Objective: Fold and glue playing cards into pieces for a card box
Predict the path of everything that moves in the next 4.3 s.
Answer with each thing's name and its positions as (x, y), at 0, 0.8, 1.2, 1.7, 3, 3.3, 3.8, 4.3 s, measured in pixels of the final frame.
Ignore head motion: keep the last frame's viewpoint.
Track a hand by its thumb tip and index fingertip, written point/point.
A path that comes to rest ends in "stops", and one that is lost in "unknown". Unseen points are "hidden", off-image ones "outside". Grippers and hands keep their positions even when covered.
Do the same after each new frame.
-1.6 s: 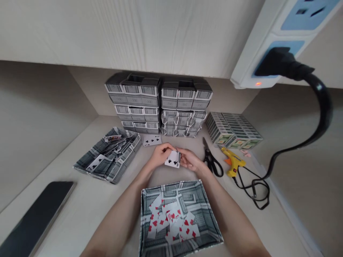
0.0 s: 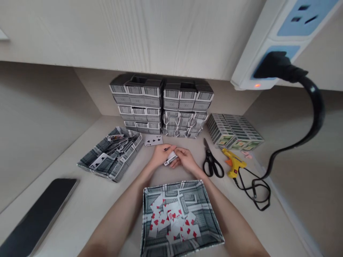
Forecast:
black-suit playing card being folded: (171, 158) (170, 156) (172, 146) (175, 148) (173, 149) (173, 149) (173, 152) (173, 156)
left hand: (175, 147)/(174, 153) (173, 144)/(173, 149) (174, 146)/(171, 145) (174, 145)/(173, 147) (168, 144)/(170, 146) (168, 145)/(170, 145) (168, 146)/(171, 147) (171, 148)/(174, 150)
right hand: (173, 150)/(172, 153) (173, 151)/(171, 151) (177, 147)/(179, 149) (182, 145)/(181, 150) (177, 147)/(178, 146) (178, 148)/(178, 146) (178, 149)/(177, 147) (176, 149)/(172, 154)

